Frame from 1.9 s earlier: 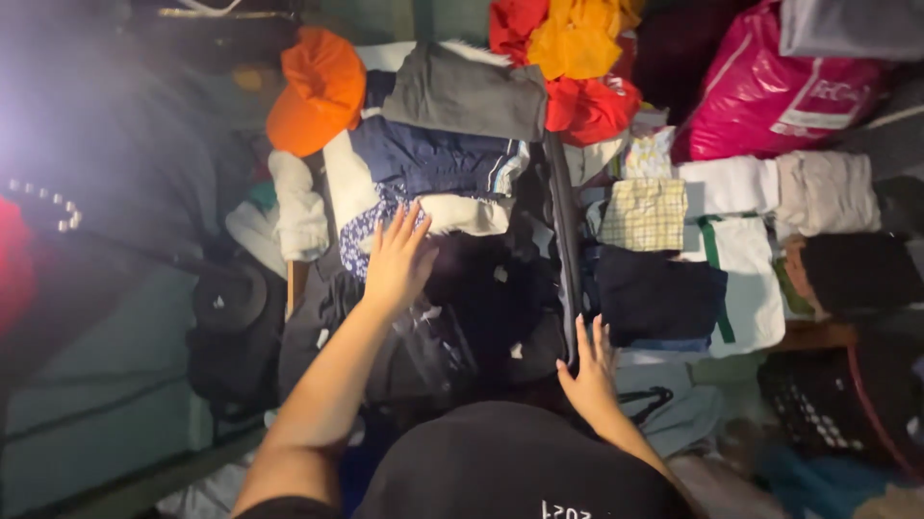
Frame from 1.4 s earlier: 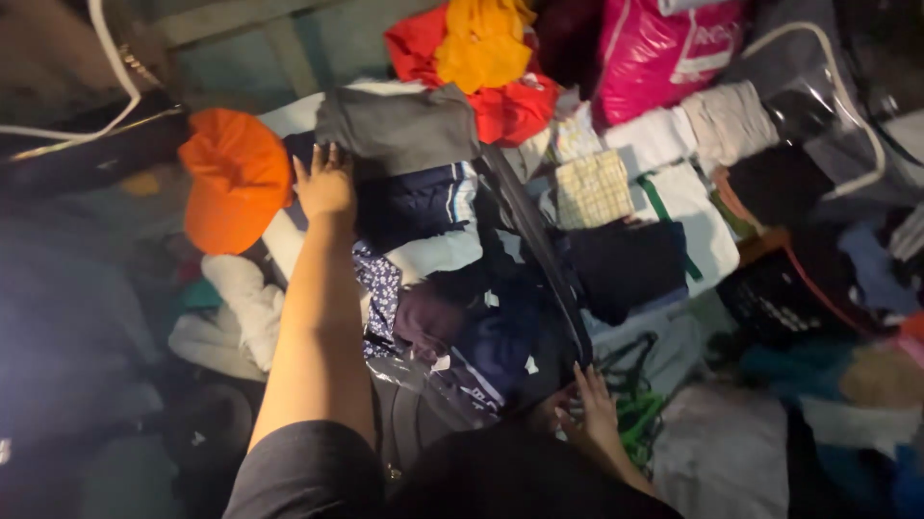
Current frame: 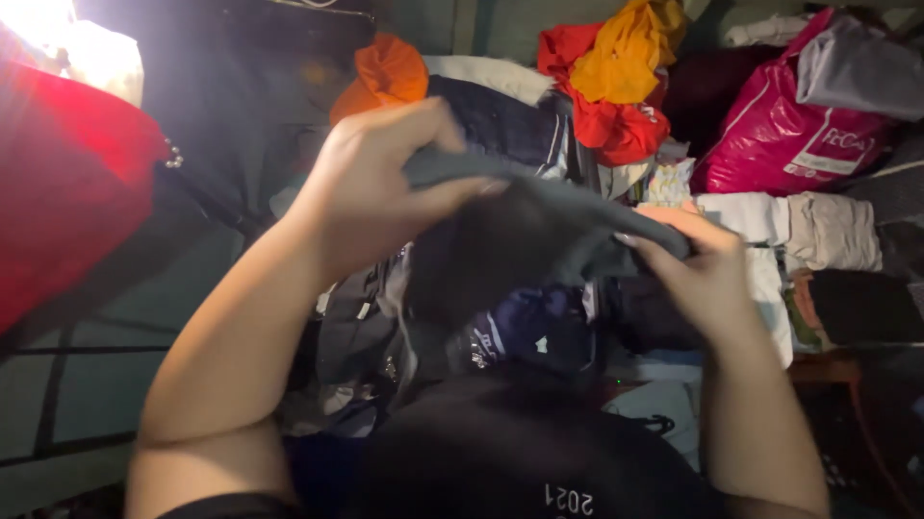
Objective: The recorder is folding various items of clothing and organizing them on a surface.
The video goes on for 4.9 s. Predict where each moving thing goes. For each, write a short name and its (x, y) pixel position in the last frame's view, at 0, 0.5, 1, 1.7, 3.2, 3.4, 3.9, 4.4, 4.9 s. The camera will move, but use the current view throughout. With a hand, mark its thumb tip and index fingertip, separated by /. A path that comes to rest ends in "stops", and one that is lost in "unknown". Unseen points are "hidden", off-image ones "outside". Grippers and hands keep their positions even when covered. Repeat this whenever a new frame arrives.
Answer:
gray garment: (520, 245) (535, 273) (494, 238) (506, 269) (524, 286) (517, 303) (572, 310) (712, 290) (684, 297)
left hand: (487, 190)/(448, 165) (457, 187)/(432, 171) (431, 185)/(424, 178) (487, 283)/(480, 252) (468, 268)/(480, 275) (461, 298)/(474, 306) (532, 298)/(537, 292) (680, 256)/(670, 259) (644, 277)/(625, 284)
right hand: (634, 243)/(632, 219) (627, 245)/(623, 228) (556, 198)/(551, 181) (531, 324)/(521, 304) (581, 305)/(567, 301) (586, 316)/(578, 307) (635, 347)/(638, 323) (783, 296)/(797, 301) (676, 314)/(691, 267)

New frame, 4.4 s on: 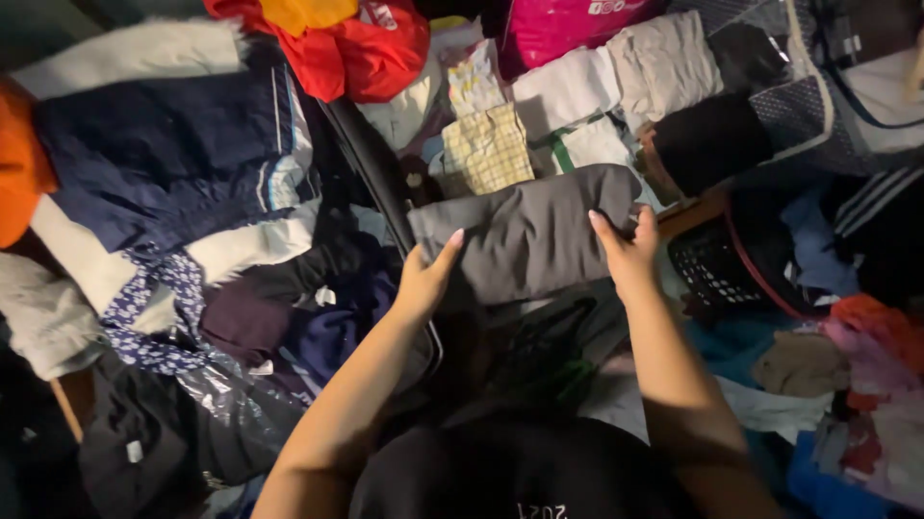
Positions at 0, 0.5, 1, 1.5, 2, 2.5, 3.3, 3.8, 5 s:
gray garment: (527, 234) (519, 227) (515, 227) (507, 221) stops
navy track pants with white side stripes: (173, 151) (173, 151) (173, 151) (173, 151) (206, 138) (150, 217) (207, 294) (276, 314) (258, 327)
left hand: (460, 239)/(462, 235) (470, 232)/(459, 243) (471, 248)/(453, 246) (161, 232)/(128, 221) (188, 178)/(157, 177) (63, 269)/(37, 220) outside (252, 346)/(174, 346) (182, 381)/(144, 368)
right hand: (592, 215)/(612, 206) (507, 274)/(501, 210) (501, 271)/(492, 211) (490, 269)/(503, 218) (460, 334)/(478, 287) (383, 337)/(388, 283) (323, 164)/(336, 153) (427, 249)/(413, 252) (383, 282)/(385, 263)

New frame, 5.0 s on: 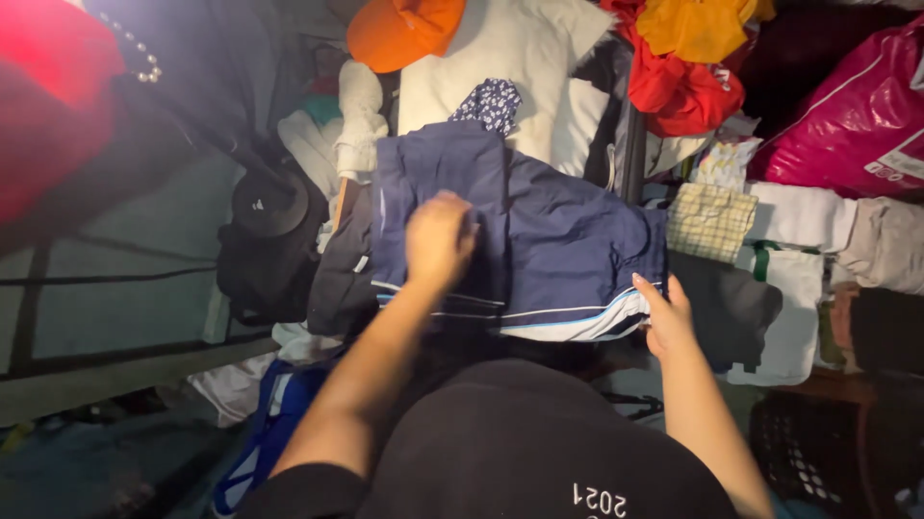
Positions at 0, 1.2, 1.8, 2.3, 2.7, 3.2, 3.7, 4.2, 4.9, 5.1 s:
navy track pants with white side stripes: (517, 238) (519, 238) (526, 237) (515, 237) (567, 226) (580, 245) (583, 252) (668, 301) (762, 299) (757, 291)
left hand: (472, 230)/(464, 203) (431, 247)/(410, 207) (469, 241)/(456, 212) (448, 223)/(439, 206) (594, 286)/(592, 221) (559, 282)/(567, 234) (573, 255)/(587, 209) (605, 266)/(632, 144) (684, 267)/(674, 269) (683, 263)/(654, 238)
right hand: (636, 278)/(641, 267) (628, 279)/(631, 270) (647, 262)/(634, 265) (599, 272)/(622, 257) (606, 256)/(580, 256) (584, 271)/(587, 267) (583, 282)/(589, 284) (667, 348)/(675, 312) (809, 272)/(834, 249) (712, 316)/(754, 272)

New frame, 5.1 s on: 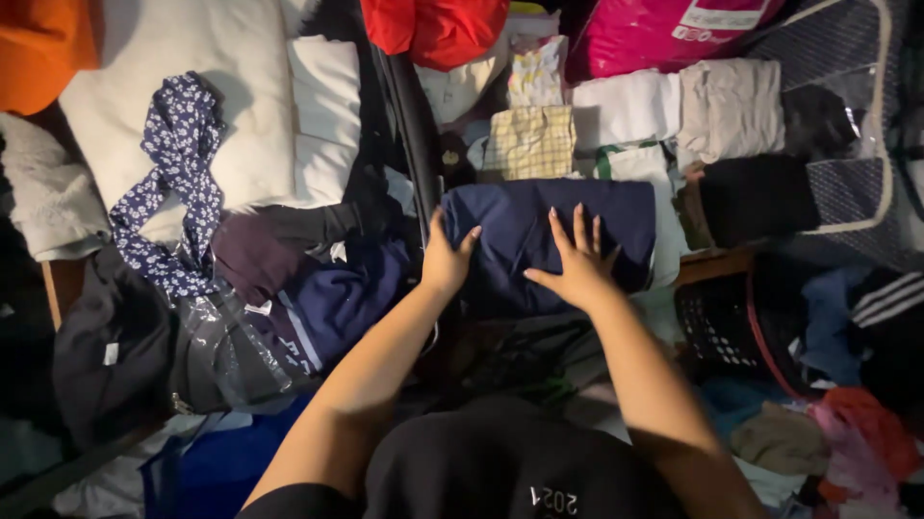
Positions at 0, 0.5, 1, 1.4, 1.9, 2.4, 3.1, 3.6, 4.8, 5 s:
small navy shorts with light blue trim: (344, 300) (344, 300) (344, 300) (391, 288) (372, 272) (342, 289) (335, 276) (373, 272) (352, 272) (358, 293)
left hand: (478, 232)/(446, 211) (492, 305)/(487, 227) (426, 321)/(412, 271) (322, 360)/(323, 308) (281, 310)/(279, 305) (152, 286)/(165, 274) (231, 297)/(234, 301) (309, 318)/(333, 304) outside outside
right hand: (526, 277)/(553, 211) (531, 283)/(551, 204) (532, 278)/(556, 199) (434, 309)/(427, 275) (327, 335)/(340, 277) (355, 281)/(374, 238) (343, 281)/(358, 270) (331, 336)/(345, 290) (501, 276)/(504, 258) (479, 329)/(486, 326)

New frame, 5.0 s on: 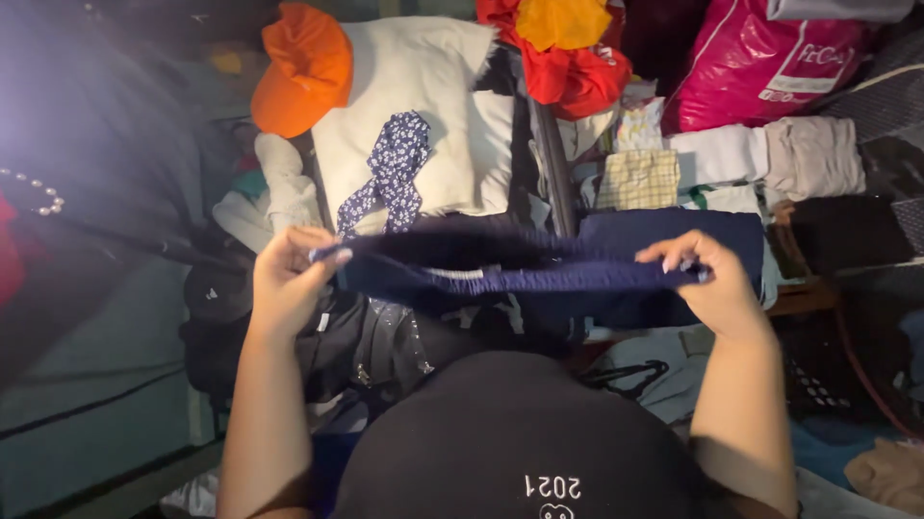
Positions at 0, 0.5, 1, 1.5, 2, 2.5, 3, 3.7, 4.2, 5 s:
small navy shorts with light blue trim: (513, 281) (494, 320) (502, 255) (489, 253) (481, 266) (487, 244) (462, 223) (520, 280) (504, 205) (446, 271)
left hand: (340, 253)/(328, 245) (358, 367)/(325, 348) (337, 220)/(298, 229) (247, 226)/(233, 232) (228, 229)/(224, 223) (276, 148)/(312, 164) (521, 253)/(503, 215) (478, 303)/(456, 273) (428, 189)/(394, 138) (412, 337)/(401, 307)
right hand: (659, 276)/(672, 267) (654, 343)/(666, 323) (654, 208)/(681, 200) (678, 205)/(696, 193) (679, 219)/(692, 217) (643, 162)/(631, 146) (535, 209)/(516, 212) (578, 273)/(573, 226) (598, 163)/(601, 133) (517, 316)/(505, 300)

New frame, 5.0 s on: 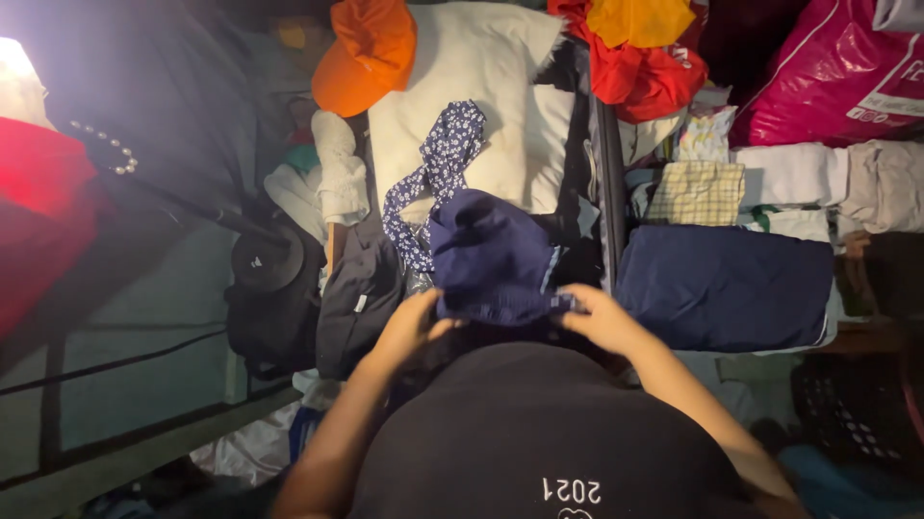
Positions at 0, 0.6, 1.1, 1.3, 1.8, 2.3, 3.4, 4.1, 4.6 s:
small navy shorts with light blue trim: (495, 262) (508, 241) (513, 251) (515, 261) (605, 255) (798, 260) (770, 246) (747, 259) (779, 281)
left hand: (451, 322)/(445, 291) (472, 217)/(438, 198) (477, 237)/(452, 241) (475, 251)/(464, 251) (531, 254)/(525, 218) (720, 223)/(697, 233) (693, 282)/(696, 213) (591, 269)/(589, 229) (466, 215)/(453, 215)
right hand: (559, 320)/(549, 301) (557, 271)/(564, 280) (558, 263)/(561, 282) (557, 269)/(556, 269) (631, 254)/(644, 227) (838, 251)/(833, 247) (714, 274)/(761, 224) (713, 274)/(761, 224) (623, 248)/(633, 213)

